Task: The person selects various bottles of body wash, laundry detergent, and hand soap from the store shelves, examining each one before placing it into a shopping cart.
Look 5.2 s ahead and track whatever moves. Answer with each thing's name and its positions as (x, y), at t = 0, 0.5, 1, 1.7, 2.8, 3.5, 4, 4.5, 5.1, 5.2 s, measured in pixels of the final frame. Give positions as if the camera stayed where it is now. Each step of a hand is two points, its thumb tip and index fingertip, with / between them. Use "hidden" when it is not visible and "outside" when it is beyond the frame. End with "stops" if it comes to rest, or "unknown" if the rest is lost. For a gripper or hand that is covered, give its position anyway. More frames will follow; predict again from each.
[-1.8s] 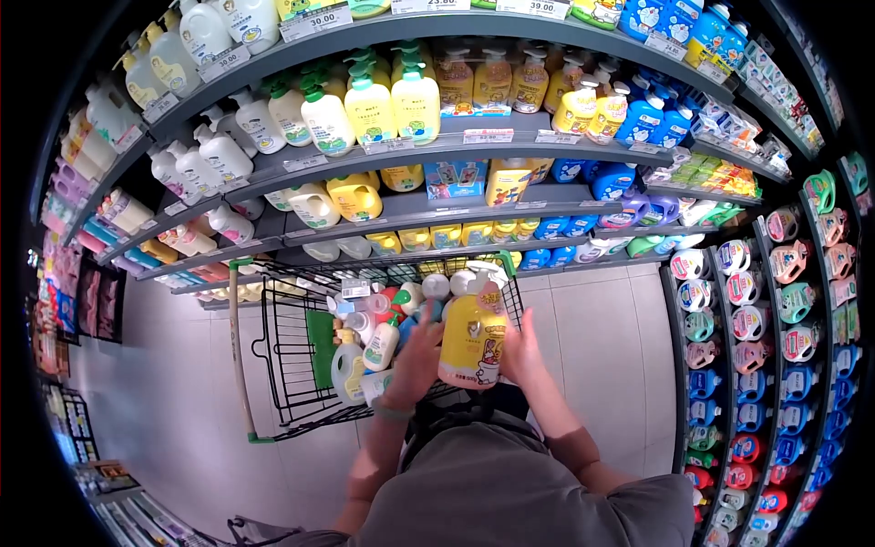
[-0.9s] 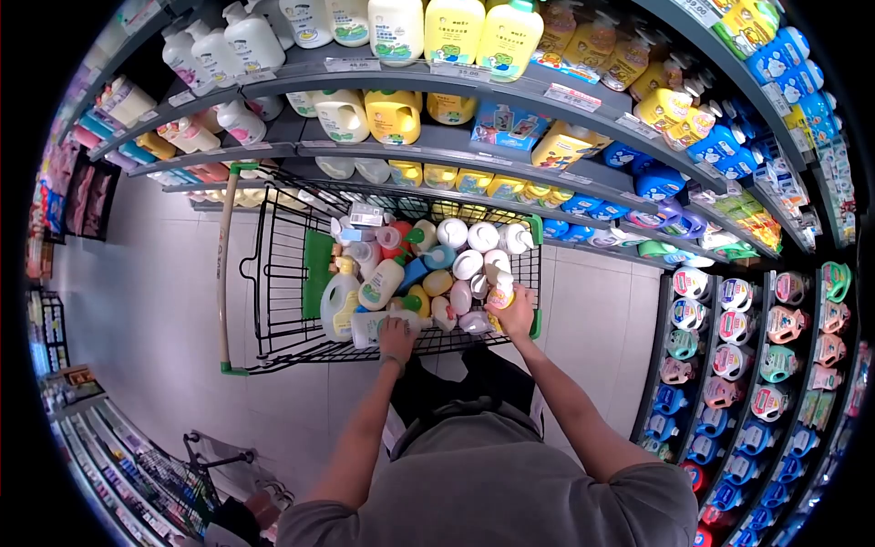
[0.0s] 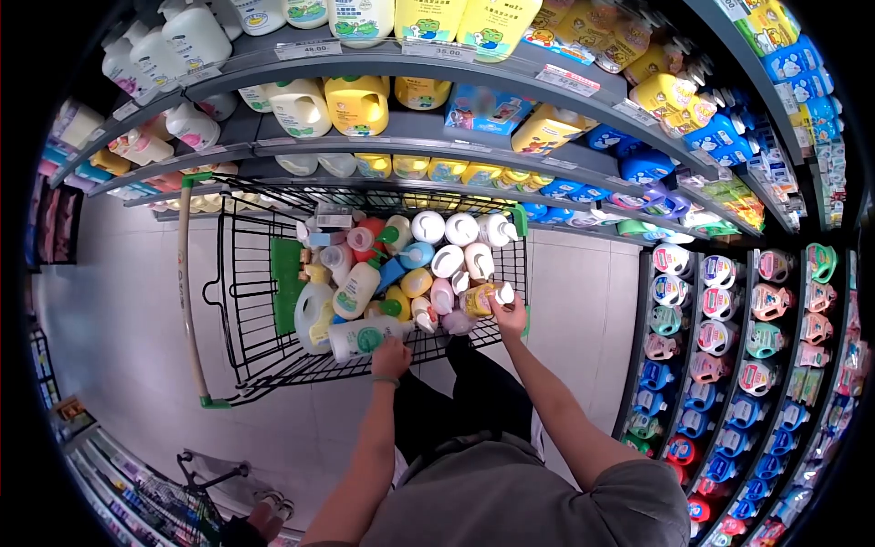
yellow pump bottle: (483, 299) (475, 297) (461, 271) (382, 218) (424, 250) stops
blue pump bottle: (714, 135) (714, 135) (714, 135) (714, 135) (714, 135) (714, 135) (714, 135) (715, 132) (700, 121) (703, 144)
wire shopping cart with green trim: (362, 283) (362, 283) (362, 283) (362, 283) (370, 291) (384, 306) (417, 306) (452, 325) stops
left hand: (406, 348)/(399, 348) (405, 348)/(400, 347) (405, 349)/(399, 348) (406, 349)/(400, 348) (423, 359)/(399, 362) (415, 366)/(400, 368) (476, 375)/(452, 372) (531, 380)/(503, 369) (711, 228)/(721, 191) (720, 205)/(737, 168)
right hand: (487, 299)/(503, 290) (487, 285)/(501, 282) (469, 265)/(480, 255) (421, 207)/(419, 222) (490, 351)/(495, 341) (516, 375)/(510, 366) (521, 372)/(516, 366) (728, 175)/(741, 169) (725, 158)/(742, 140) (732, 176)/(749, 162)

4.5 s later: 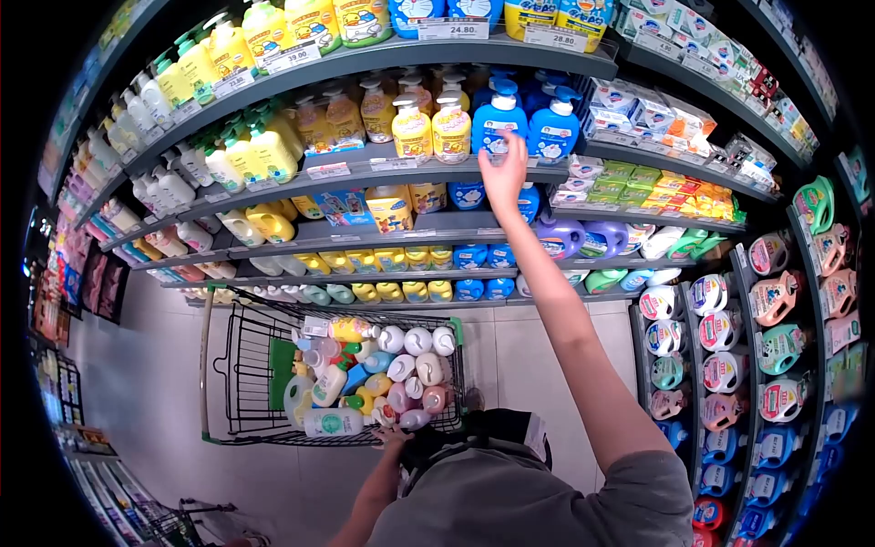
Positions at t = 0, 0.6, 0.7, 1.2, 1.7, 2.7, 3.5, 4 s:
blue pump bottle: (499, 127) (490, 128) (490, 148) (509, 262) (534, 329) (514, 341) (495, 333) (501, 324)
left hand: (416, 435)/(393, 424) (481, 225)/(459, 180) (492, 195)/(471, 144) (546, 300)/(496, 255) (548, 357)/(530, 335) (544, 381)/(538, 390) (508, 355)/(523, 361) (524, 355)/(493, 340)
right hand: (481, 159)/(498, 142) (491, 144)/(505, 111) (498, 157)/(504, 127) (532, 253)/(547, 195) (546, 288)/(553, 258) (564, 296)/(525, 283) (543, 288)/(506, 284) (541, 281)/(516, 285)

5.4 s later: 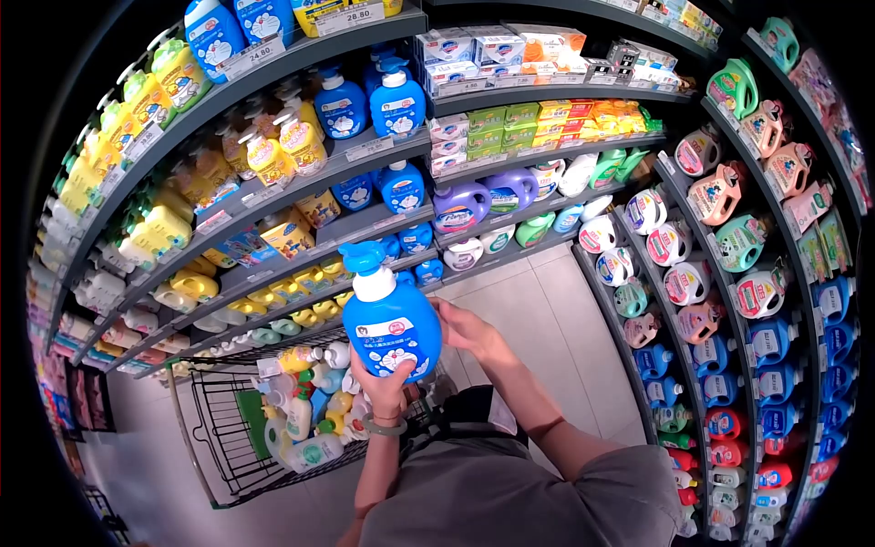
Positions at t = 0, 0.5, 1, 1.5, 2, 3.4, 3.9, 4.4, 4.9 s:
blue pump bottle: (390, 324) (402, 319) (375, 368) (260, 404) (250, 393) (357, 351) stops
wire shopping cart with green trim: (298, 417) (298, 417) (298, 417) (298, 417) (302, 408) (371, 403) (389, 388) (400, 360) (412, 364)
left hand: (412, 360)/(367, 331) (415, 356)/(376, 334) (361, 382)/(359, 378) (262, 408)/(256, 419) (256, 410)/(247, 414) (425, 468)/(419, 473) (452, 448)/(447, 452) (464, 425)/(460, 431) (468, 424)/(463, 431)
right hand: (440, 292)/(398, 301) (397, 344)/(399, 300) (366, 368)/(369, 359) (406, 389)/(421, 368) (425, 396)/(431, 403) (508, 391)/(510, 390) (531, 368)/(531, 371) (541, 338)/(541, 336) (486, 205)/(485, 192)

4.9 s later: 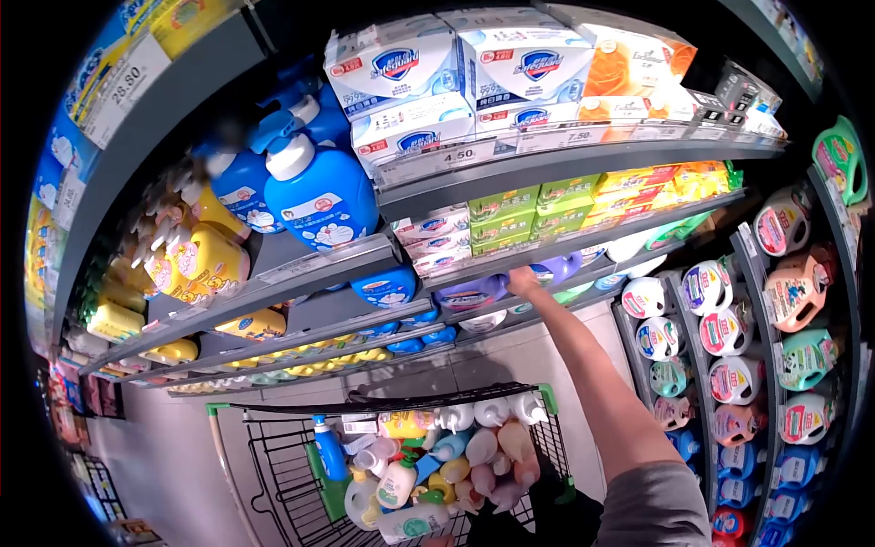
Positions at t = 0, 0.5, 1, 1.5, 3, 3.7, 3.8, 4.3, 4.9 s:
purple laundry detergent jug: (472, 291) (471, 307) (480, 331) (522, 450) (420, 487) (490, 514) outside (502, 490) (475, 515)
left hand: (450, 538)/(445, 540) (461, 536)/(459, 541) (474, 520)/(456, 506) (449, 490)/(474, 452) (306, 546)/(330, 511) outside outside outside outside
right hand: (507, 290)/(508, 270) (495, 314)/(495, 305) (511, 328)/(511, 318) (588, 485)/(591, 477) outside/(521, 506) (590, 474)/(548, 422) outside/(524, 534) (535, 524)/(510, 511) (534, 507)/(507, 506)

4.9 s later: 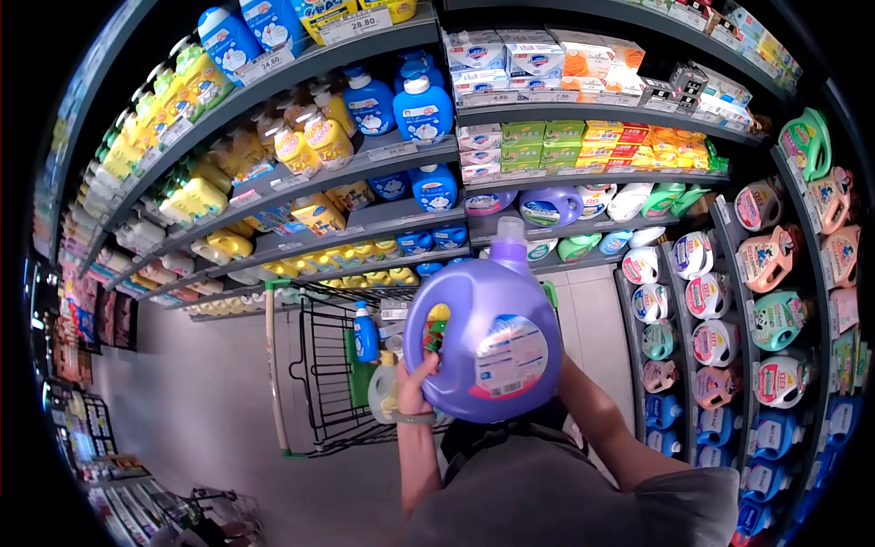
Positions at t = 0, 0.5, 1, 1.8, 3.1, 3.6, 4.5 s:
purple laundry detergent jug: (485, 336) (481, 338) (480, 327) (489, 324) (491, 328) (480, 337) (452, 361)
left hand: (436, 353)/(434, 359) (435, 355)/(433, 357) (433, 331)/(429, 330) (442, 330)/(438, 325) (570, 354)/(546, 331) (425, 329)/(430, 335) (435, 354)/(455, 362)
right hand: (529, 333)/(509, 335) (541, 304)/(518, 310) (541, 296)/(517, 304) (554, 293)/(531, 299) (541, 366)/(524, 359) (531, 295)/(522, 305) (421, 417)/(405, 375)

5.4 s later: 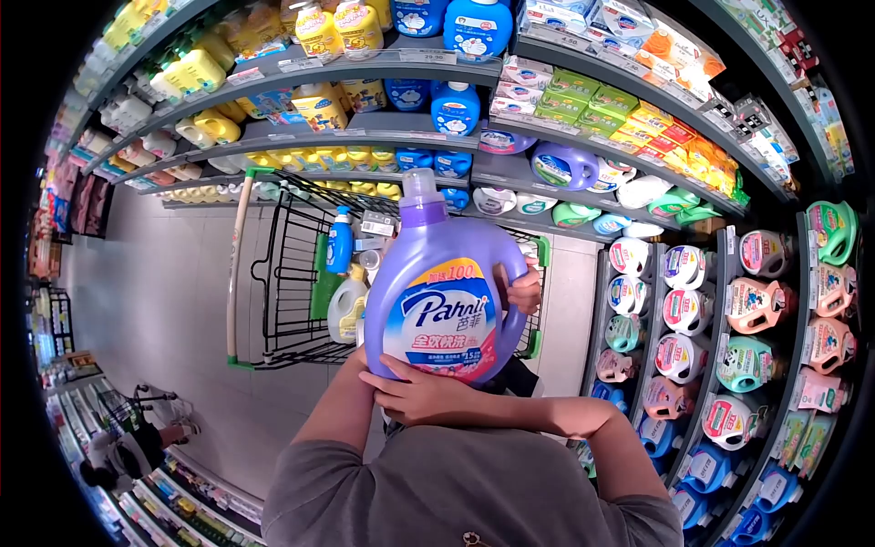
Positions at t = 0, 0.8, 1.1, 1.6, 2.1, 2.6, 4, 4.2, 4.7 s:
purple laundry detergent jug: (446, 298) (459, 305) (428, 314) (373, 309) (376, 303) (376, 300) (432, 352) stops
wire shopping cart with green trim: (383, 279) (383, 279) (383, 279) (383, 279) (383, 279) (397, 279) (459, 349) (478, 364) (512, 385)
left hand: (418, 286)/(436, 297) (413, 251)/(417, 269) (376, 276)/(382, 299) (345, 266)/(339, 288) (385, 261)/(371, 253) (384, 290)/(385, 281) (396, 394)/(394, 386) (408, 404)/(405, 397) (430, 418)/(431, 413)
right hand: (400, 412)/(391, 402) (501, 304)/(493, 295) (471, 294)/(464, 298) (410, 296)/(408, 304) (394, 320)/(394, 326) (447, 343)/(448, 348) (495, 417)/(489, 409) (502, 431)/(497, 422) (509, 454)/(506, 445)

